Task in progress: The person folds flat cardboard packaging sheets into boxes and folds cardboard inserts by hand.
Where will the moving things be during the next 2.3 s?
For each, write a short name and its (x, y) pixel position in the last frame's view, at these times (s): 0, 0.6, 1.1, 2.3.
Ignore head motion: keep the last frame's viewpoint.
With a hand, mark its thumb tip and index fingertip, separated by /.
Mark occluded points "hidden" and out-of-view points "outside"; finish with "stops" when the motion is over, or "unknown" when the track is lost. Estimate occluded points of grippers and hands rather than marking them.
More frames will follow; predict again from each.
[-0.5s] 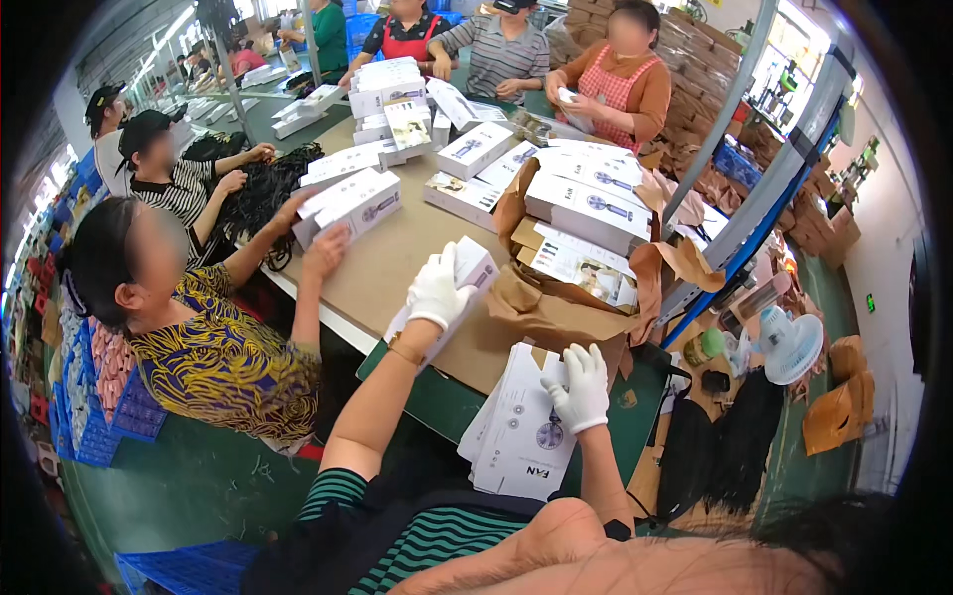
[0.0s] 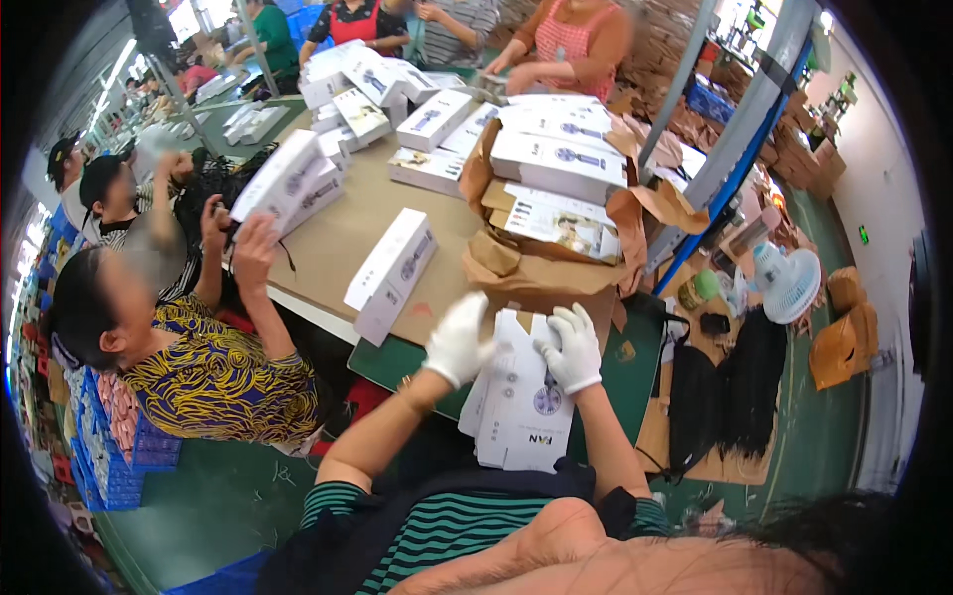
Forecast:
white printed fan packaging sheet: (533, 391) (529, 390) (524, 341) (459, 401)
left hand: (499, 342)/(475, 292) (527, 394)/(488, 338) (513, 370)/(479, 312) (452, 353)/(431, 312)
right hand: (542, 346)/(553, 324) (551, 332)/(557, 331) (558, 347)/(565, 275) (492, 339)/(477, 335)

